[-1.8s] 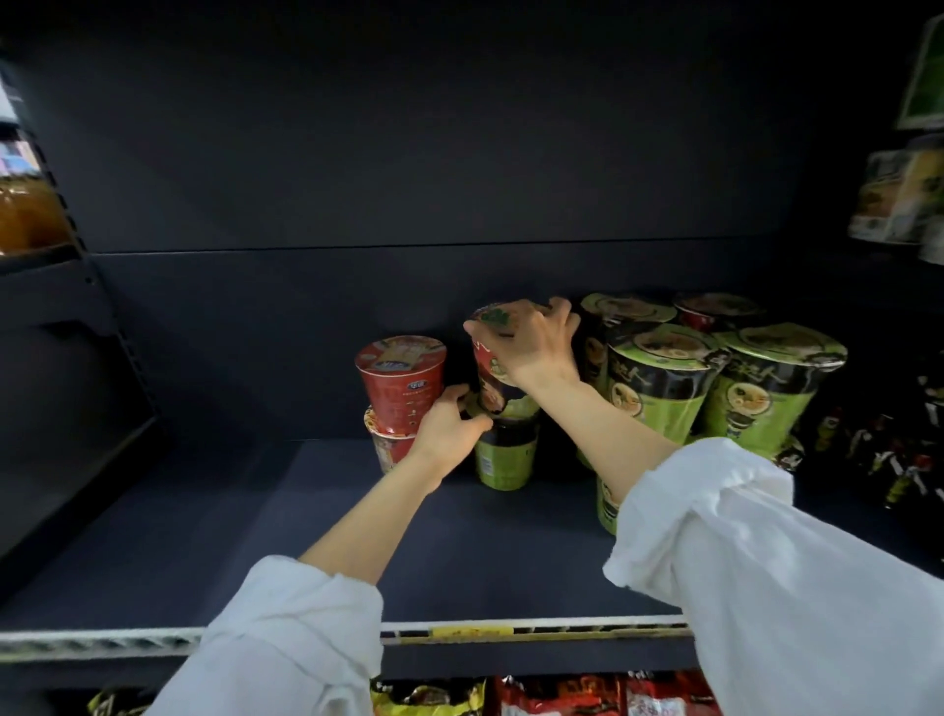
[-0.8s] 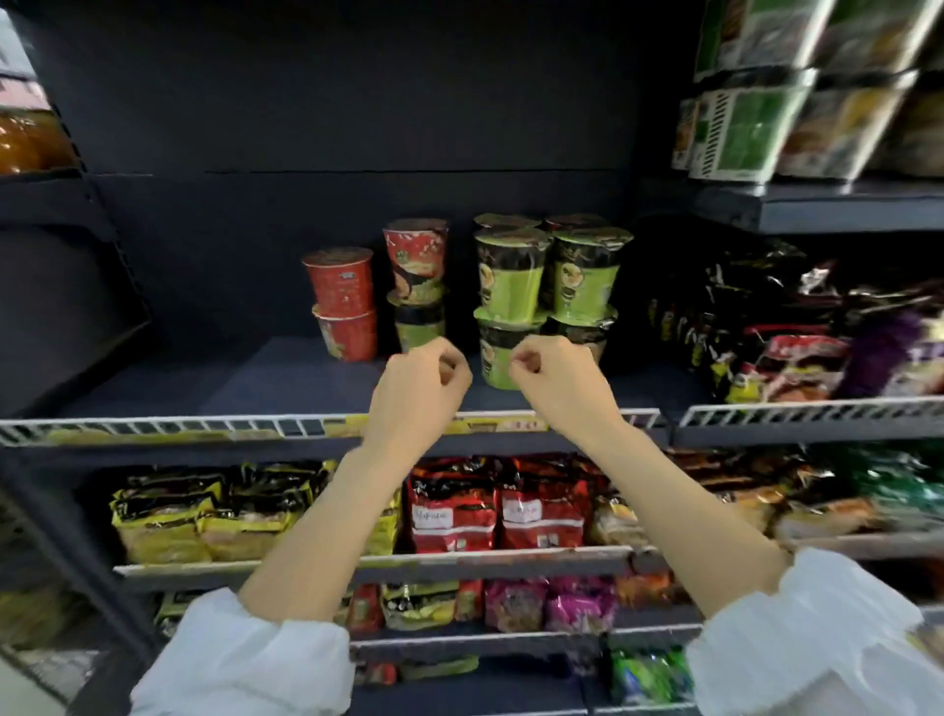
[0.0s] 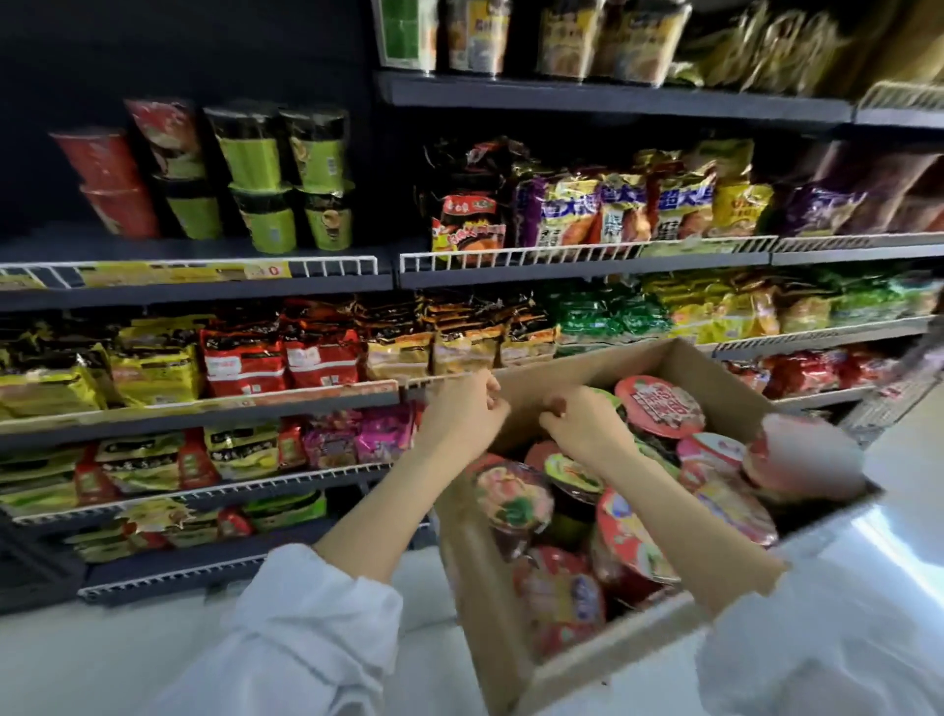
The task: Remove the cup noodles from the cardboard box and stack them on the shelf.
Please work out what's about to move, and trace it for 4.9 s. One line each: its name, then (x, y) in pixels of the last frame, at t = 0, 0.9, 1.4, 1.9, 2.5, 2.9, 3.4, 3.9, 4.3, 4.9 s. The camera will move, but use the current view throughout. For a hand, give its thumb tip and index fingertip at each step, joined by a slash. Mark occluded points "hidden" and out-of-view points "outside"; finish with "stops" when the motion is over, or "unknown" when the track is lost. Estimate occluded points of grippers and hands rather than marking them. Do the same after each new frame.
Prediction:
red and pink noodle cup: (510, 505) (527, 488) (533, 466) (417, 334) (147, 250) (107, 196) (164, 229) (188, 233) stops
green and black noodle cup: (568, 475) (572, 470) (561, 456) (490, 347) (219, 240) (153, 168) (137, 129) (129, 139) (126, 139) (130, 129)
left hand: (504, 396)/(499, 383) (542, 531)/(501, 453) (558, 498)/(504, 412) (461, 347)/(379, 279) (176, 244)/(108, 199) (130, 188)/(81, 158) (171, 202)/(152, 175) (156, 214)/(151, 186) (135, 187)/(107, 143) (157, 141)/(164, 129)
right hand: (543, 416)/(548, 431) (575, 501)/(560, 452) (551, 484)/(560, 424) (463, 333)/(488, 287) (164, 210)/(235, 185) (108, 138)/(155, 129) (98, 102)/(142, 90) (82, 108)/(133, 97) (89, 123)/(135, 78) (196, 121)/(196, 100)

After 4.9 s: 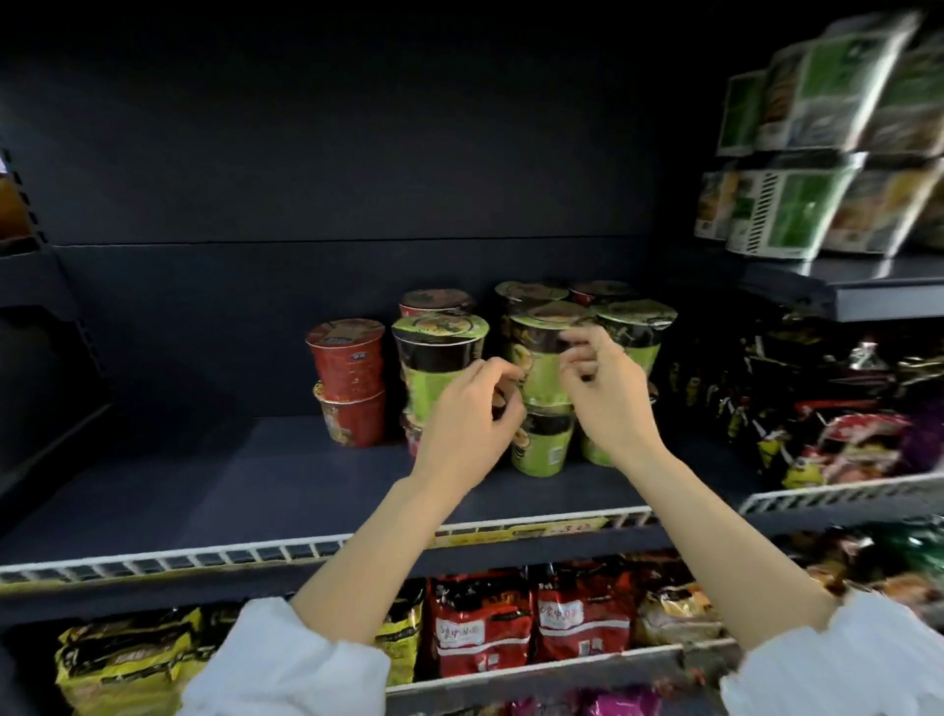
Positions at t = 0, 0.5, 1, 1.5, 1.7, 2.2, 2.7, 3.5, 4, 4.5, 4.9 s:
green and black noodle cup: hidden hidden outside outside outside outside (824, 549) (295, 443) (295, 448) (295, 451) (257, 422)
green and black noodle cup: outside outside outside outside outside outside outside (357, 425) (330, 393) (318, 390) (293, 390)
left hand: (516, 394)/(522, 374) outside outside outside outside outside (929, 571)/(795, 461) (329, 428)/(274, 394) (308, 430)/(275, 392) (306, 446)/(276, 391) (271, 408)/(236, 391)
right hand: (565, 360)/(561, 330) outside outside outside outside outside (940, 585)/outside (309, 399)/(349, 338) (277, 367)/(316, 324) (261, 354)/(305, 323) (234, 352)/(284, 324)

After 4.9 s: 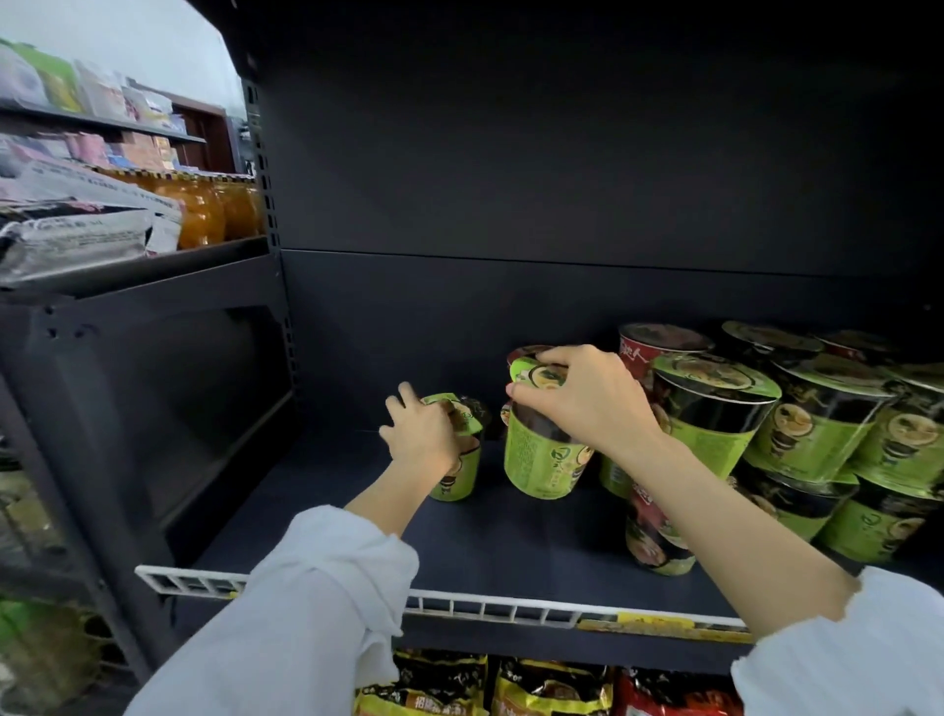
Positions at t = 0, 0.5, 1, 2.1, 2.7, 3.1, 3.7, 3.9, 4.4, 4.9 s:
green and black noodle cup: (549, 431) (483, 373) (460, 361) stops
red noodle bowl with yellow and blue label: hidden hidden hidden hidden hidden hidden hidden hidden outside (681, 586)
left hand: (480, 437)/(438, 412) (425, 410)/(438, 381) (435, 406)/(439, 379) outside unknown
right hand: (504, 384)/(534, 354) (444, 331)/(473, 309) (432, 342)/(440, 312) outside unknown

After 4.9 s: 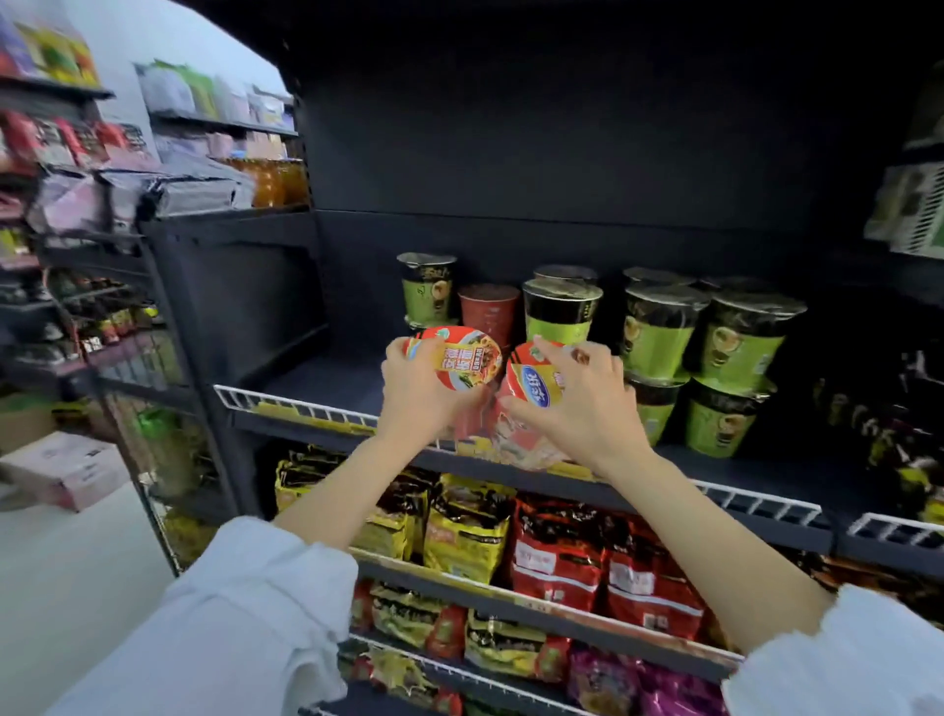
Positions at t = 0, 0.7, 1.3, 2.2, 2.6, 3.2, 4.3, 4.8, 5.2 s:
red noodle bowl with yellow and blue label: (459, 378) (449, 387) (463, 390) (481, 389) stops
red noodle bowl with yellow and blue label: (537, 402) (458, 342) (465, 338) (479, 336) stops
red and pink noodle cup: hidden hidden hidden hidden hidden hidden outside (861, 666) (605, 440)
left hand: (487, 381)/(440, 336) (455, 333)/(464, 345) (429, 332)/(450, 347) (774, 546)/(775, 536) outside unknown
right hand: (501, 392)/(539, 327) (431, 345)/(462, 291) (443, 319)/(457, 296) (823, 553)/(805, 538) outside unknown

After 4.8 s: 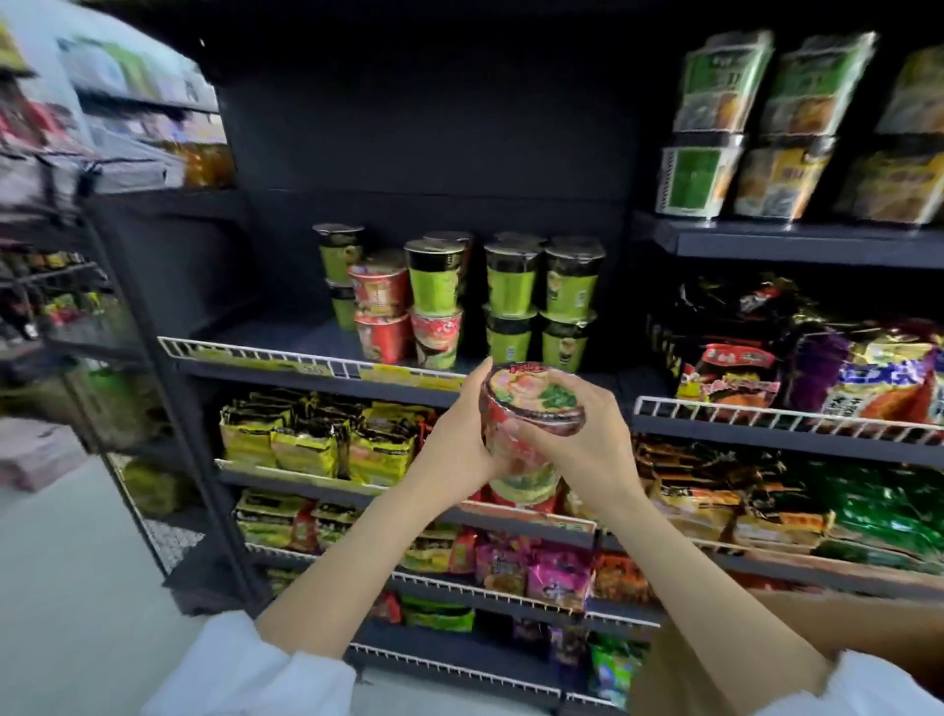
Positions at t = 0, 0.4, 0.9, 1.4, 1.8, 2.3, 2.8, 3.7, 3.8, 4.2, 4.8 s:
red and pink noodle cup: (528, 431) (427, 332) (304, 296) (320, 317) (322, 321) (330, 327) stops
left hand: (541, 450)/(491, 351) (438, 359)/(403, 286) (315, 306)/(288, 260) (322, 326)/(314, 287) (293, 309)/(309, 293) (370, 315)/(377, 312) (534, 473)/(538, 468) outside outside outside outside/(695, 690)
right hand: (504, 420)/(541, 365) (412, 321)/(437, 288) (289, 286)/(316, 261) (306, 303)/(318, 291) (302, 314)/(311, 292) (404, 327)/(396, 321) (568, 481)/(561, 480) outside outside outside outside/(838, 694)

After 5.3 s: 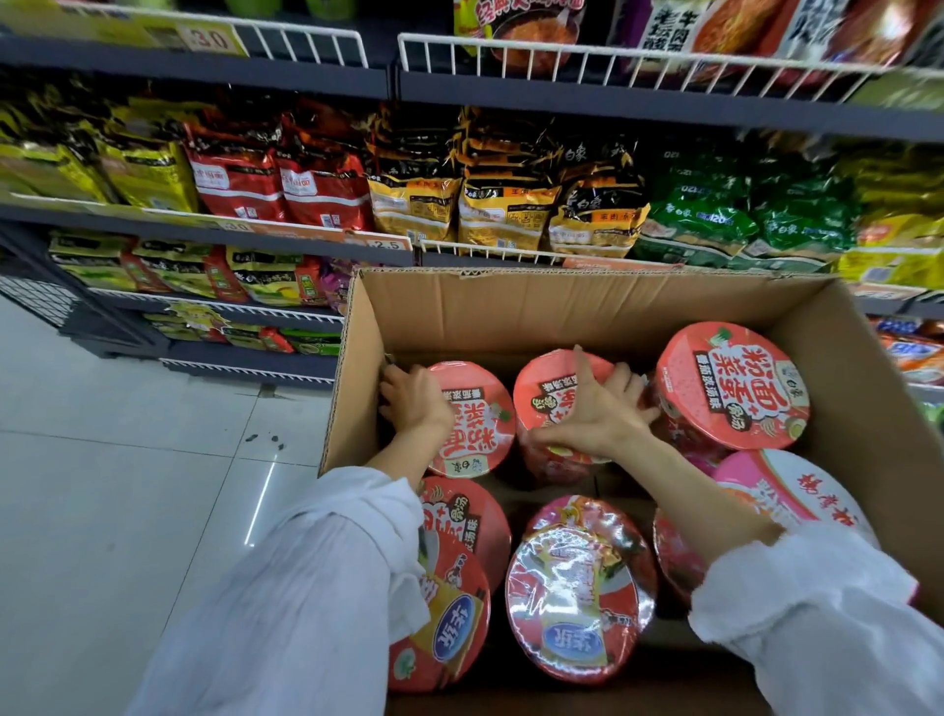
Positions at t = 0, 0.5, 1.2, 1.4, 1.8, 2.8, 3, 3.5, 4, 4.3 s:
coral noodle bowl with white lettering: (460, 419) (484, 433) (476, 409) (334, 378) outside outside outside outside outside outside
coral noodle bowl with white lettering: (568, 410) (521, 369) (523, 267) (333, 146) outside outside outside outside outside outside
left hand: (441, 401)/(413, 371) (448, 378)/(438, 381) (412, 318)/(431, 309) (242, 249)/(285, 260) outside outside outside outside outside outside
right hand: (519, 436)/(581, 341) (476, 406)/(545, 302) (670, 204)/(555, 237) outside/(373, 85) outside outside outside outside outside outside

